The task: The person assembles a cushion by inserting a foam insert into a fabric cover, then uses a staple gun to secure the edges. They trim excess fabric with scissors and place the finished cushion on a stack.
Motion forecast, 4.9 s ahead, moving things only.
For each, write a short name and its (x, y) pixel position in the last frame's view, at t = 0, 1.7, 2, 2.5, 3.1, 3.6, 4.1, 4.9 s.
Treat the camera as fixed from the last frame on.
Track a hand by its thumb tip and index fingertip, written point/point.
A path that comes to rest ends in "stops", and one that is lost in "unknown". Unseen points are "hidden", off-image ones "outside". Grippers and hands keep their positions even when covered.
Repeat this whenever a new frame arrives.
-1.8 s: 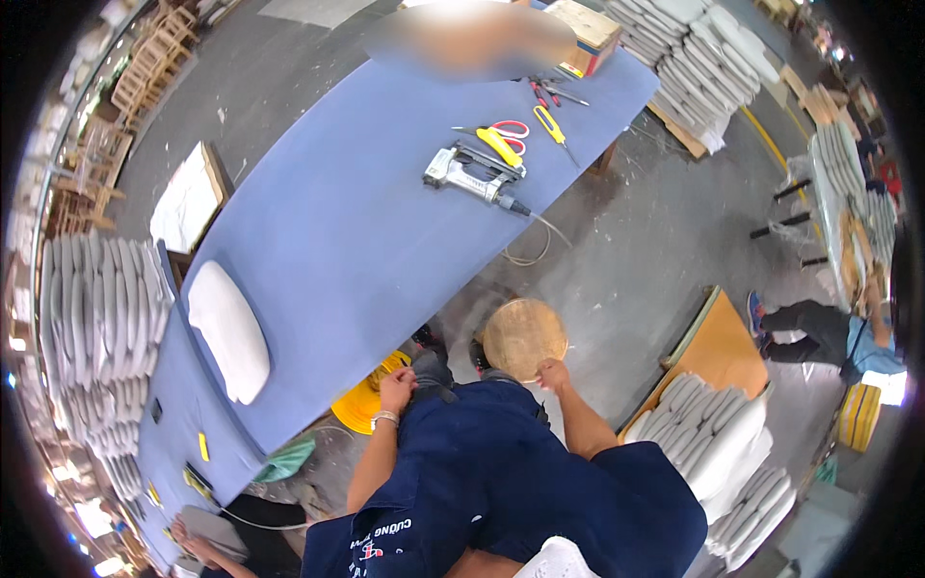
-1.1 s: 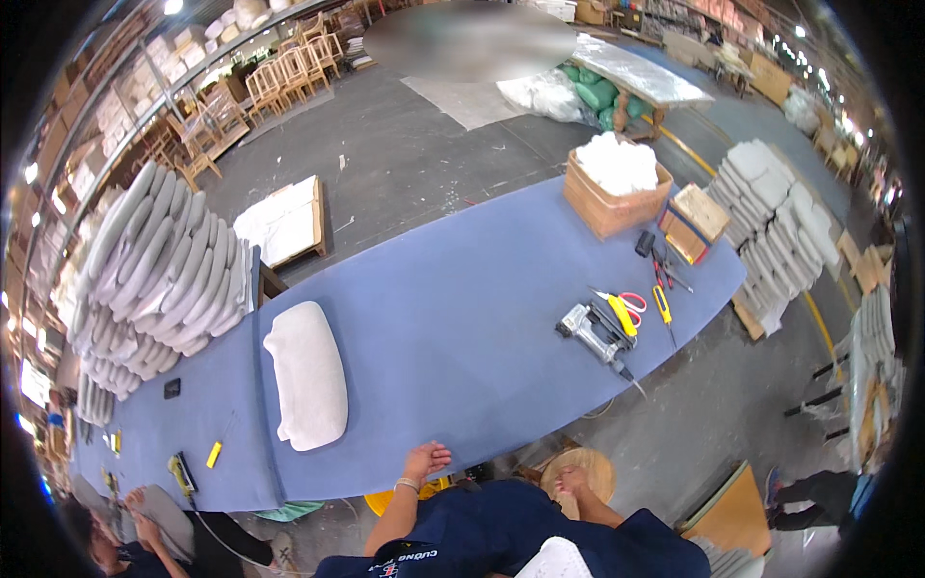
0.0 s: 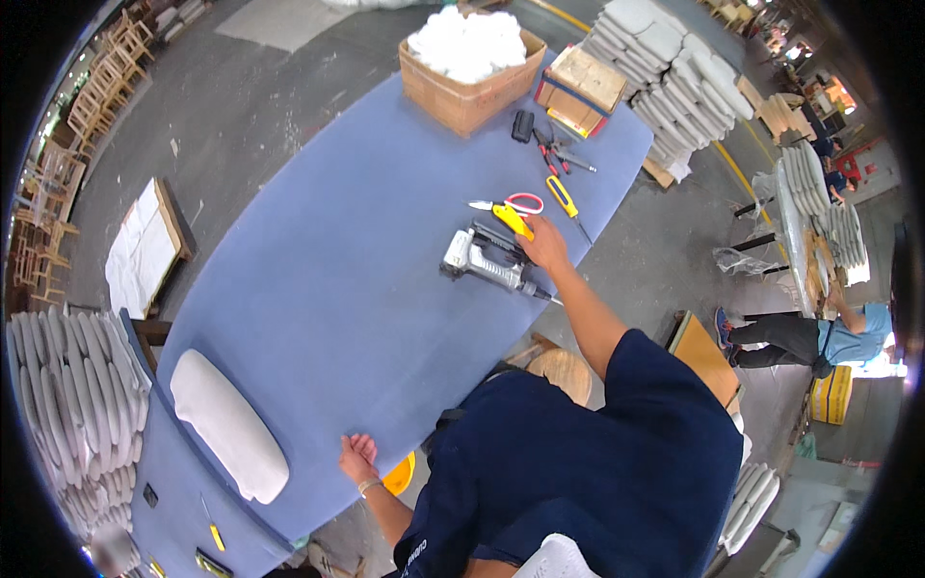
light grey fabric cushion: (228, 426) (228, 426) (228, 426) (232, 435) (215, 460) (248, 484) (264, 472) (277, 465)
silver pneumatic staple gun: (486, 257) (485, 198) (492, 212) stops
yellow utility knife: (512, 221) (524, 158) stops
left hand: (342, 435)/(357, 435) (358, 417)/(369, 411) (363, 420)/(372, 411) (282, 476)/(289, 462) (262, 490)/(234, 486) (317, 501)/(283, 500) (346, 492)/(303, 490) (362, 490)/(318, 484)
right hand: (523, 236)/(532, 222) (477, 197)/(474, 180) (433, 341)/(429, 337) (422, 346)/(430, 348) (429, 358)/(437, 356) (439, 353)/(439, 353) stops

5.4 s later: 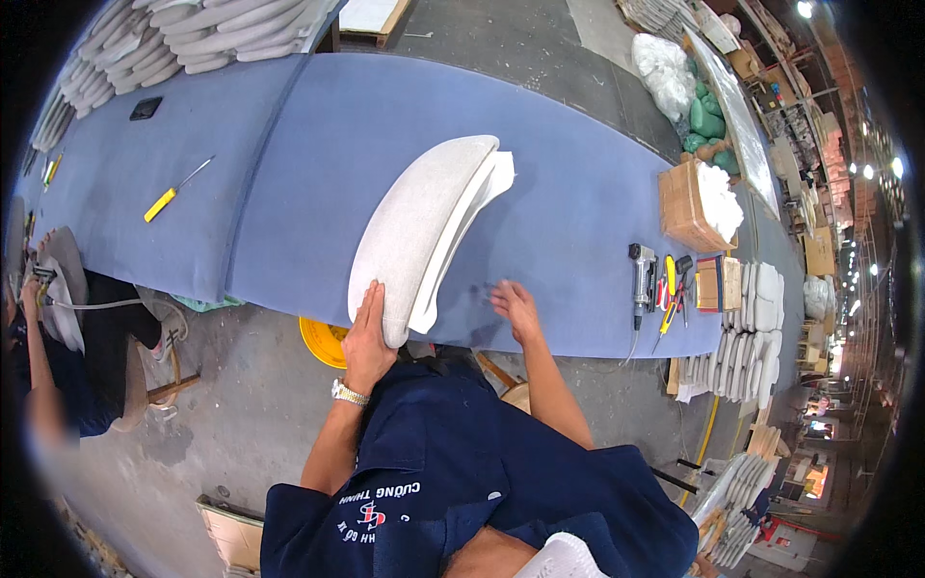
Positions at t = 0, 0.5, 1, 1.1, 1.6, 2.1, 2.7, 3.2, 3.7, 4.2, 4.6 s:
light grey fabric cushion: (422, 231) (427, 227) (459, 213) (456, 247) (458, 252) (465, 312) (435, 270) (434, 274) (423, 273) (427, 274) (434, 268)
left hand: (393, 332)/(378, 283) (417, 350)/(396, 290) (308, 249)/(302, 222) (320, 232)/(318, 206) (329, 220)/(344, 215) (357, 309)/(352, 288) (350, 296)/(334, 285) (359, 220)/(332, 234) (347, 228)/(322, 246) (348, 232)/(323, 250) (362, 216)/(346, 239)
right hand: (503, 281)/(497, 283) (437, 226)/(446, 225) (486, 256)/(490, 197) (481, 265)/(485, 219) (569, 236)/(578, 226) (567, 298)/(565, 294) (527, 292)/(544, 281) (522, 253)/(540, 259) (517, 257)/(530, 265) (518, 259)/(532, 266) (527, 247)/(539, 255)

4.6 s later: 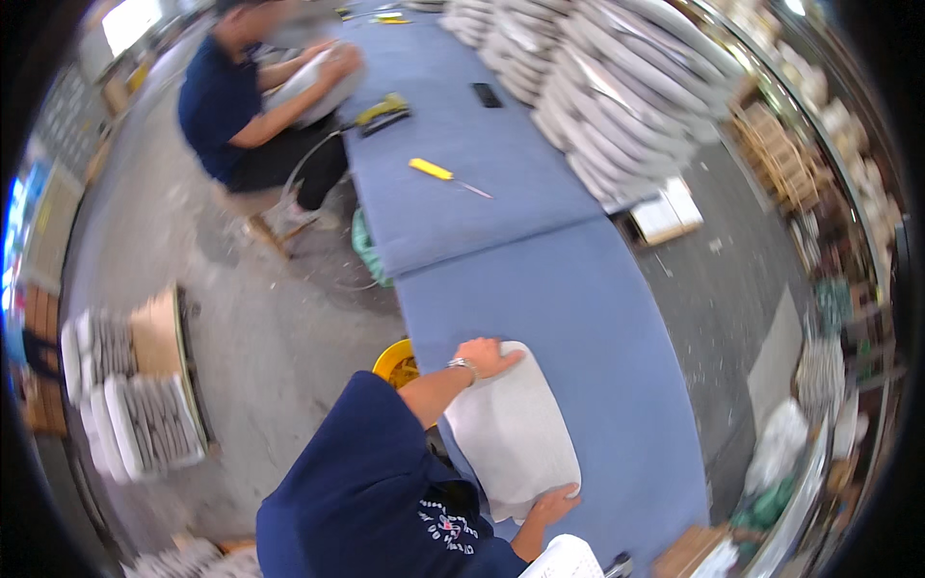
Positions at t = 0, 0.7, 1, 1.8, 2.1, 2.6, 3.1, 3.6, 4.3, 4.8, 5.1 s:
light grey fabric cushion: (512, 429) (509, 432) (504, 436) (502, 432) (507, 433) (516, 428) (377, 470) (355, 432) (400, 271) (384, 256) (386, 259)
left hand: (520, 353)/(491, 350) (497, 358)/(471, 355) (495, 363)/(467, 361) (492, 364)/(465, 362) (496, 363)/(471, 361) (495, 354)/(475, 354) (377, 391)/(359, 386) (336, 342)/(332, 340) (357, 193)/(357, 199) (352, 195)/(358, 181) (352, 197)/(354, 184)
right hand: (577, 482)/(575, 493) (581, 482)/(578, 490) (576, 490)/(569, 496) (565, 492)/(554, 505) (573, 489)/(564, 497) (588, 490)/(578, 486) (431, 543)/(432, 539) (416, 516)/(420, 512) (479, 336)/(487, 342) (456, 320)/(454, 341) (461, 324)/(462, 340)

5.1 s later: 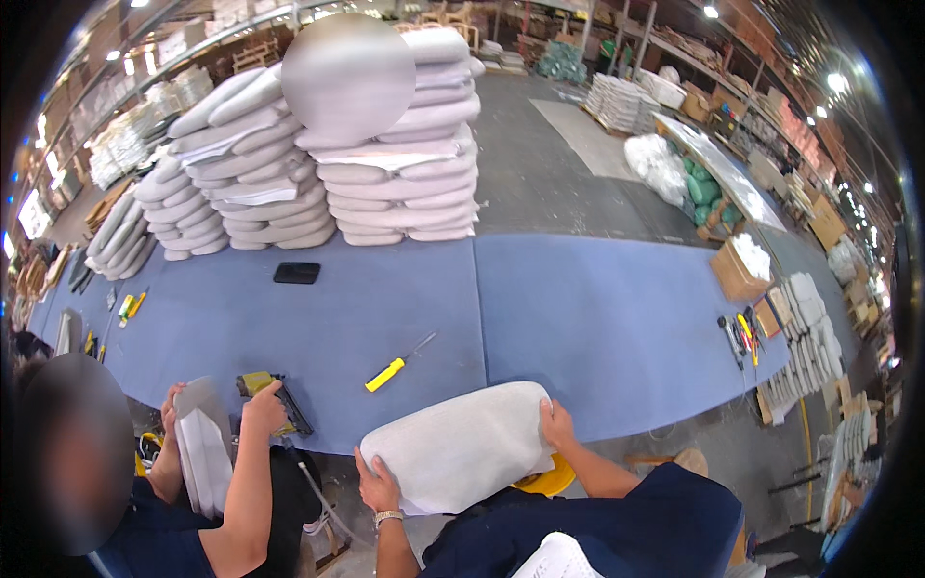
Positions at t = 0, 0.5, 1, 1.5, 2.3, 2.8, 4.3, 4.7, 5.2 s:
light grey fabric cushion: (458, 448) (473, 448) (487, 448) (513, 412) (516, 407) (610, 400) (601, 410) (566, 374) (567, 344)
left hand: (376, 459)/(354, 450) (392, 481)/(400, 494) (415, 487)/(415, 501) (437, 408)/(438, 433) (474, 403)/(441, 411) (626, 408)/(624, 369) (627, 411)/(620, 386) (580, 356)/(552, 320) (583, 325)/(555, 297)
right hand: (543, 402)/(546, 407) (539, 371)/(536, 374) (550, 369)/(545, 373) (583, 361)/(589, 378) (583, 358)/(585, 373) (586, 358)/(589, 349) (595, 387)/(601, 357) (583, 388)/(599, 361) (585, 382)/(603, 362)

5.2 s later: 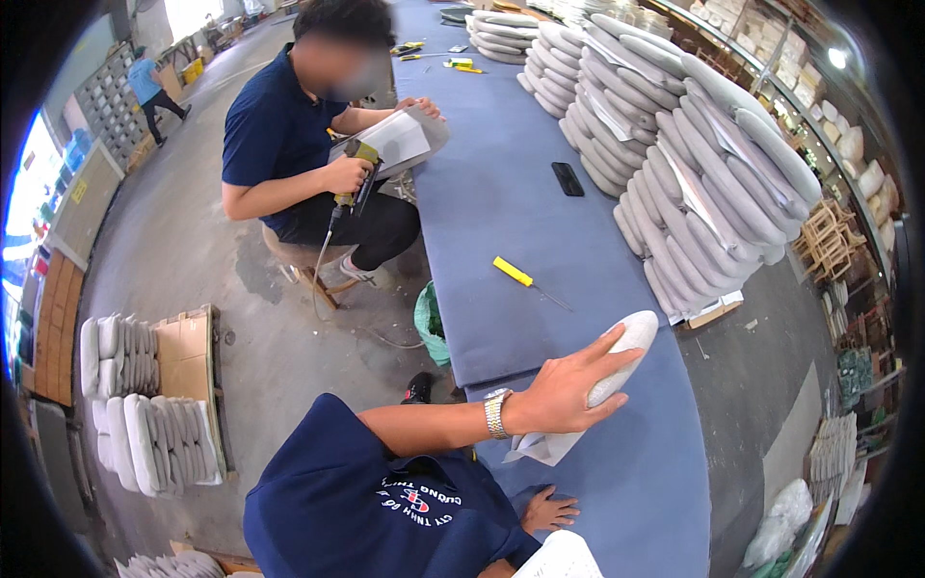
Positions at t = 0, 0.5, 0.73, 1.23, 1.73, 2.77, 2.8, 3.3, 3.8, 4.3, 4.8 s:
light grey fabric cushion: (593, 384) (592, 401) (598, 427) (607, 457) (563, 430) (566, 458) (577, 454) (555, 488) (497, 463) (491, 483) (501, 488)
left hand: (618, 396)/(636, 347) (616, 408)/(639, 369) (626, 440)/(648, 408) (630, 473)/(657, 440) (591, 433)/(611, 398) (581, 472)/(609, 432) (583, 475)/(611, 435) (565, 512)/(599, 471) (517, 457)/(513, 407) (446, 536)/(430, 500) (444, 557)/(431, 533)
right hand: (551, 486)/(576, 501) (552, 485)/(577, 498) (553, 484)/(578, 498) (551, 488)/(575, 502) (539, 480)/(565, 496) (669, 453)/(655, 419) (674, 451)/(657, 412) (688, 467)/(659, 429) (591, 386)/(565, 382) (585, 417)/(567, 421) (601, 403)/(585, 410)

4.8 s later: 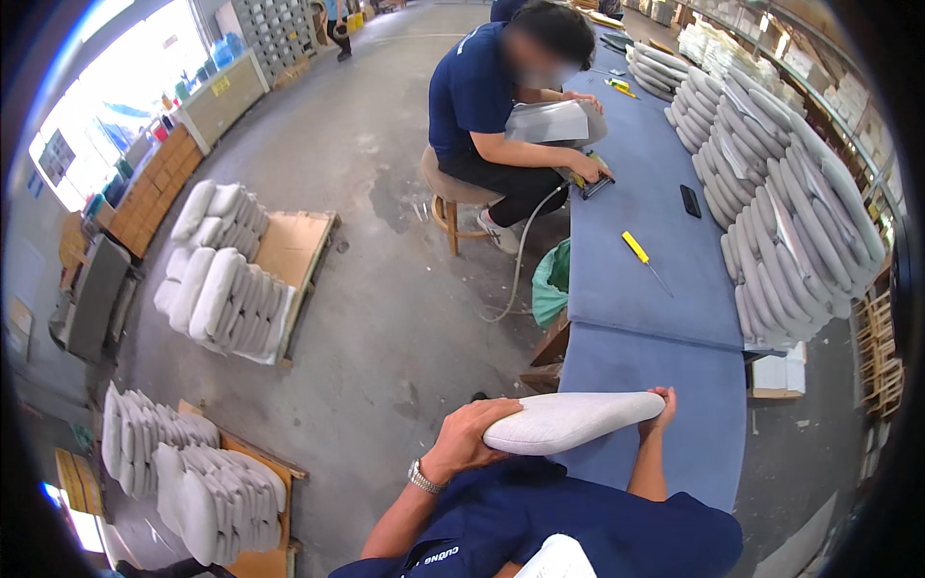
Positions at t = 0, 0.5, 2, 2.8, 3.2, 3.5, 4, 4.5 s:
light grey fabric cushion: (572, 420) (543, 424) (342, 393) (172, 510) (213, 517) (213, 517) (213, 517) hidden
left hand: (511, 447)/(518, 408) (494, 444)/(503, 402) (291, 465)/(314, 472) (175, 568)/(184, 568) (231, 526)/(245, 520) (230, 506)/(241, 501) (242, 490)/(259, 500) (271, 398)/(281, 399)
right hand: (673, 388)/(658, 391) (641, 399)/(626, 392) (310, 334)/(321, 327) (107, 444)/(104, 438) (299, 429)/(314, 422) (361, 492)/(376, 490) (354, 514)/(364, 516) (337, 541)/(341, 542)

